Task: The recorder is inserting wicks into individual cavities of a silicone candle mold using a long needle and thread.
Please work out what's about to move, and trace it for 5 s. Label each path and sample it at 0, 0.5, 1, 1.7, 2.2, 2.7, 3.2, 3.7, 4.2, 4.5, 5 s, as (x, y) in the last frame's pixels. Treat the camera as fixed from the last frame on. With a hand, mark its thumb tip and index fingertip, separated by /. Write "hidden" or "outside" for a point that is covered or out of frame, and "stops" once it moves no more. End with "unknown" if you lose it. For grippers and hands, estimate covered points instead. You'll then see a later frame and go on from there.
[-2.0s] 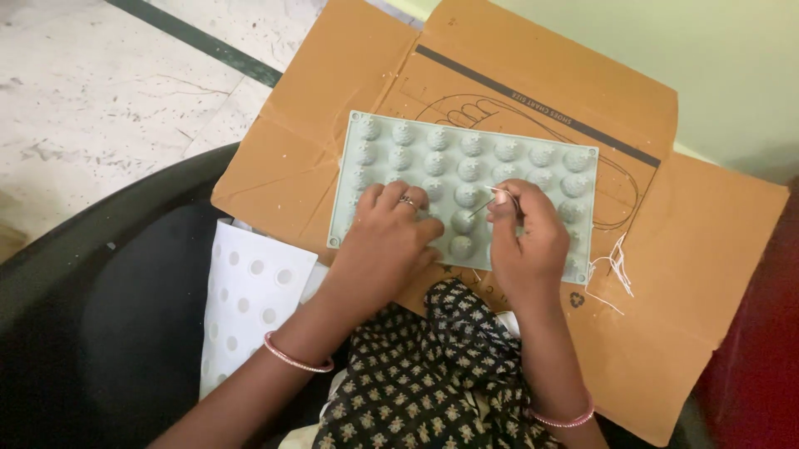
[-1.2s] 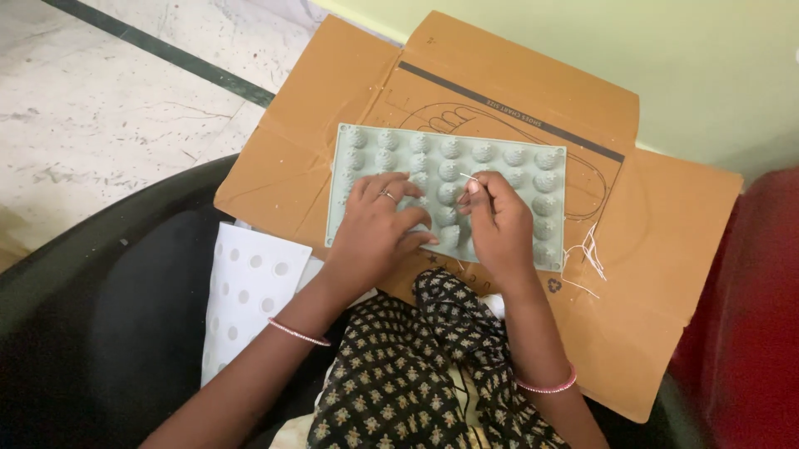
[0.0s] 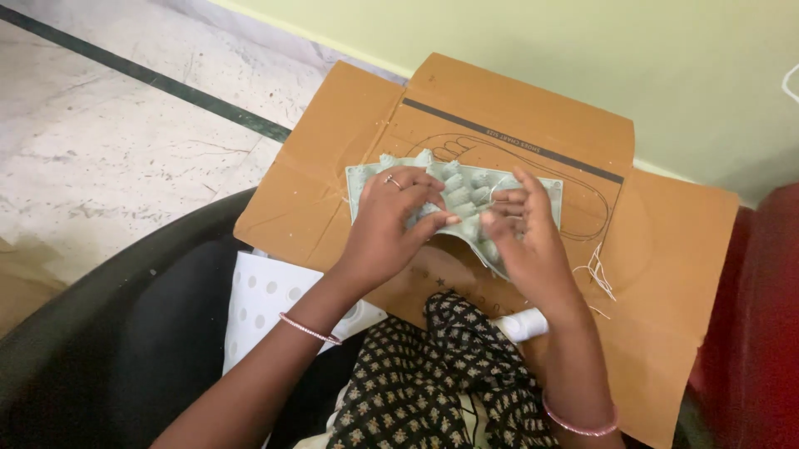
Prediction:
pale green silicone candle mold: (457, 206) (451, 204) (443, 206) (449, 215) (446, 206) (447, 210) (463, 239) stops
long metal needle: (481, 206) hidden hidden hidden (483, 275) (475, 257) (462, 170) (452, 198) (451, 209) stops
white cotton wick: (497, 187) (494, 155) (486, 168) (472, 188) (485, 175) (498, 237) (484, 237) stops
left hand: (451, 221)/(438, 207) (482, 285)/(470, 275) (454, 236)/(455, 220) (459, 254)/(460, 252) (478, 298)/(471, 307) (461, 277)/(455, 270) (451, 185)/(450, 174) (441, 215)/(437, 214) (439, 222)/(441, 214) stops
right hand: (488, 217)/(509, 177) (487, 231)/(501, 172) (485, 227)/(481, 194) (492, 236)/(486, 206) (504, 221)/(507, 187) (517, 216)/(517, 190) (518, 209)/(507, 215) (478, 232)/(483, 222) (494, 218)/(500, 219) (504, 220)/(506, 218) (508, 221)/(511, 220)

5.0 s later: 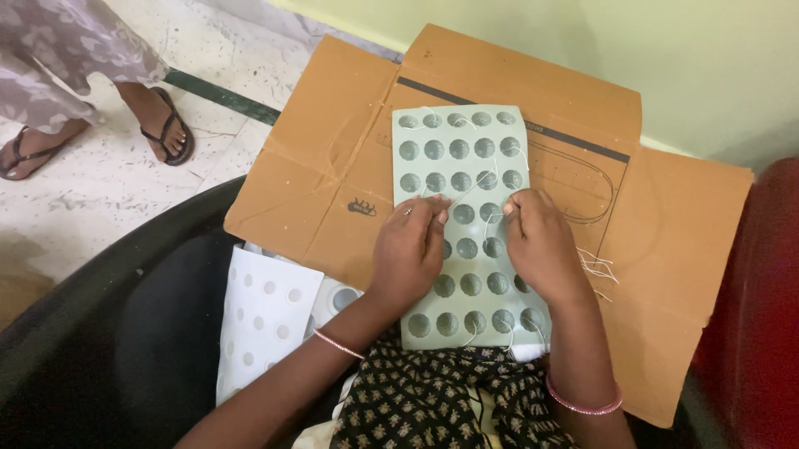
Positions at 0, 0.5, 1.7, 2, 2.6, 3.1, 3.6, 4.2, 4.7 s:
long metal needle: (456, 201) (362, 144) (525, 245) (524, 246) (418, 178) (420, 183) (417, 189) (432, 191) (502, 211)
left hand: (441, 216)/(441, 210) (363, 170)/(377, 170) (476, 264)/(472, 244) (474, 268)/(484, 226) (408, 197)/(410, 201) (413, 203)/(415, 207) (411, 202)/(414, 207) (419, 214)/(423, 218) (476, 239)/(471, 243)
right hand: (511, 209)/(513, 207) (591, 169)/(527, 166) (607, 189)/(483, 165) (605, 191)/(483, 167) (499, 219)/(505, 200) (503, 219)/(507, 214) (507, 220)/(510, 218) (513, 218)/(515, 213) (511, 210)/(503, 213)

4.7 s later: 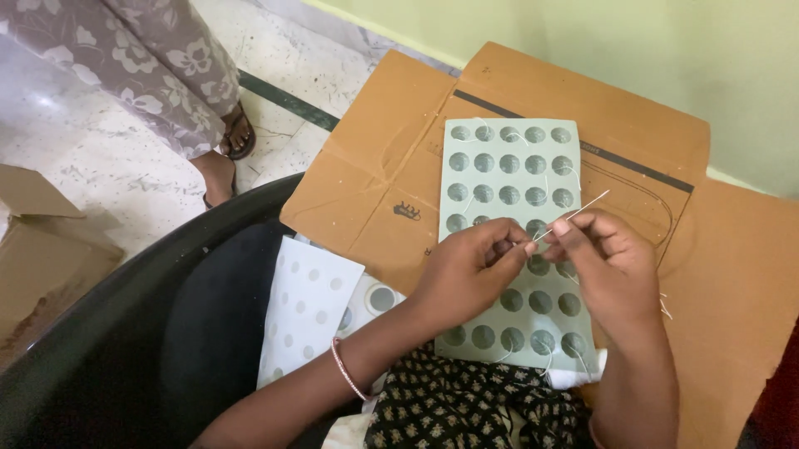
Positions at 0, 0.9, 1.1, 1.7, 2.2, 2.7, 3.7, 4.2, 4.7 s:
long metal needle: (556, 226) (788, 227) (793, 228) (792, 226) (667, 250) (657, 243) (635, 224) (579, 224) (496, 181)
white cotton wick: hidden hidden hidden (664, 286) (664, 248) (655, 219) (665, 196) (603, 201) (622, 203)
left hand: (527, 250)/(521, 254) (504, 221)/(492, 194) (584, 244)/(608, 213) (658, 280)/(658, 269) (660, 240)/(655, 238) (642, 210)/(631, 216) (627, 232)/(614, 231) (580, 192)/(597, 208) (508, 200)/(509, 197)
right hand: (565, 226)/(555, 228) outside outside/(798, 203) outside/(795, 199) (667, 255)/(652, 250) (732, 272)/(727, 267) (658, 214)/(642, 212) (602, 223)/(586, 224) (606, 223)/(603, 218)

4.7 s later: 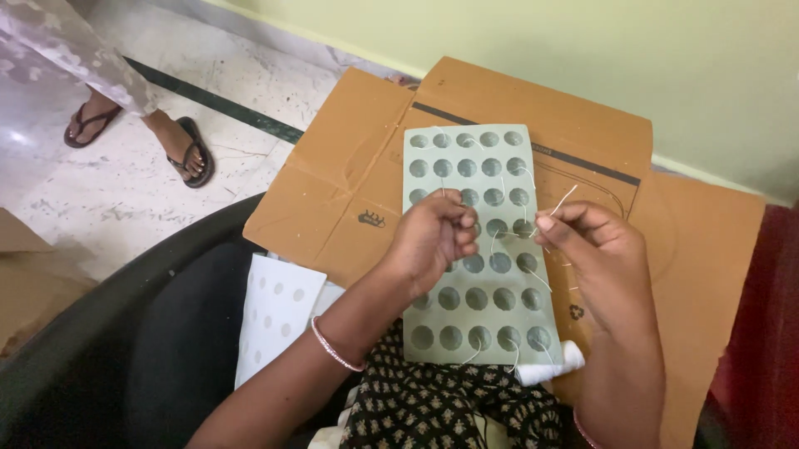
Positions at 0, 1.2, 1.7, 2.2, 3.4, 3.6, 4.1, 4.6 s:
long metal needle: (444, 190) (496, 240) (468, 238) (457, 233) (509, 255) stops
white cotton wick: (561, 203) (544, 222) (501, 248) (503, 239) (517, 237) stops
left hand: (458, 207)/(458, 204) (482, 249)/(488, 239) (479, 243)/(476, 237) (451, 239)/(465, 227) (502, 256)/(509, 261) stops
right hand: (547, 223)/(546, 218) (531, 243)/(530, 241) (512, 250)/(518, 207) (513, 242)/(509, 234) (528, 243)/(525, 234) (525, 245)/(522, 237) stops

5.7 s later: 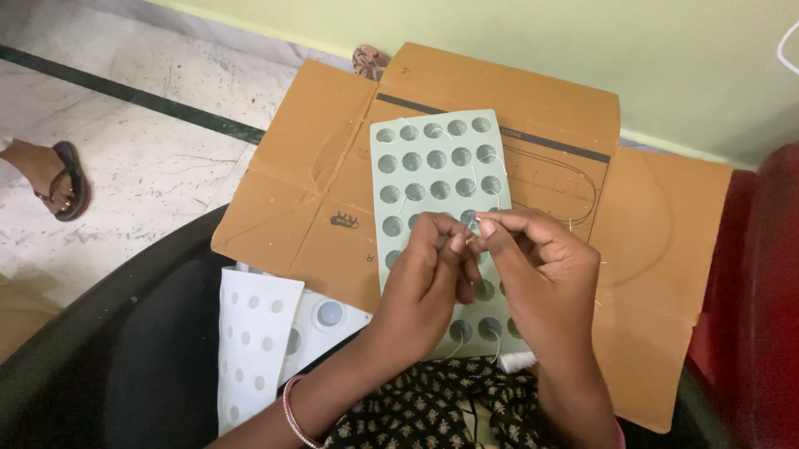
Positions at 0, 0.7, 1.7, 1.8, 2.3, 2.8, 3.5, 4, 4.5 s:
long metal needle: (467, 238) (446, 239) hidden hidden (464, 265) (479, 247) stops
white cotton wick: (476, 221) (452, 234) (484, 208) (482, 208) (490, 224) (496, 232) (495, 232) (495, 234) (485, 228)
left hand: (461, 238)/(467, 244) (445, 231)/(441, 228) outside (46, 183)/(61, 187) (465, 245)/(472, 234) (477, 253)/(481, 238) stops
right hand: (487, 228)/(484, 220) (463, 240)/(451, 239) (497, 213)/(489, 204) (495, 215)/(487, 204) (495, 231)/(496, 224) (494, 235)/(497, 234) (493, 236)/(497, 234) (490, 235)/(495, 232) (489, 234)/(489, 229)

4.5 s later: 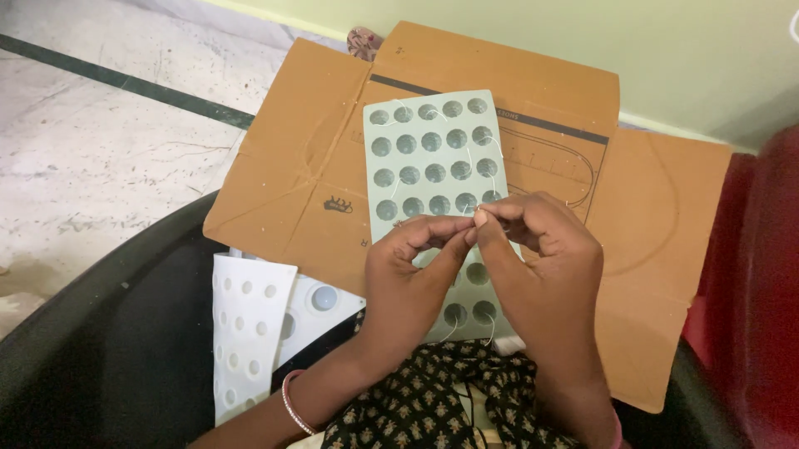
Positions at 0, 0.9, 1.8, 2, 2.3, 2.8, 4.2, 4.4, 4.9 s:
pale green silicone candle mold: (439, 213) (439, 213) (439, 213) (439, 213) (442, 213) (440, 212) (447, 214) (441, 212) (461, 195)
long metal needle: (472, 231) (443, 276) (456, 249) (448, 255) (503, 192) (431, 205) (433, 214) (435, 214) (429, 210)
white cotton wick: (479, 211) (469, 215) (457, 206) (463, 199) (521, 166) (444, 195) (430, 207) (435, 208) hidden
left hand: (470, 238)/(475, 225) (461, 224)/(467, 209) (453, 214)/(460, 201) (434, 197)/(442, 190) (368, 189)/(349, 185) (401, 224)/(382, 212) (402, 219)/(383, 212) (391, 211)/(383, 204) (420, 221)/(427, 205)
right hand: (483, 218)/(483, 212) (480, 224)/(471, 221) (475, 220)/(465, 218) (483, 209)/(474, 209) (525, 176)/(524, 176) (453, 201)/(457, 196) (437, 219)/(442, 211) (440, 219)/(445, 216) (459, 214)/(461, 208)

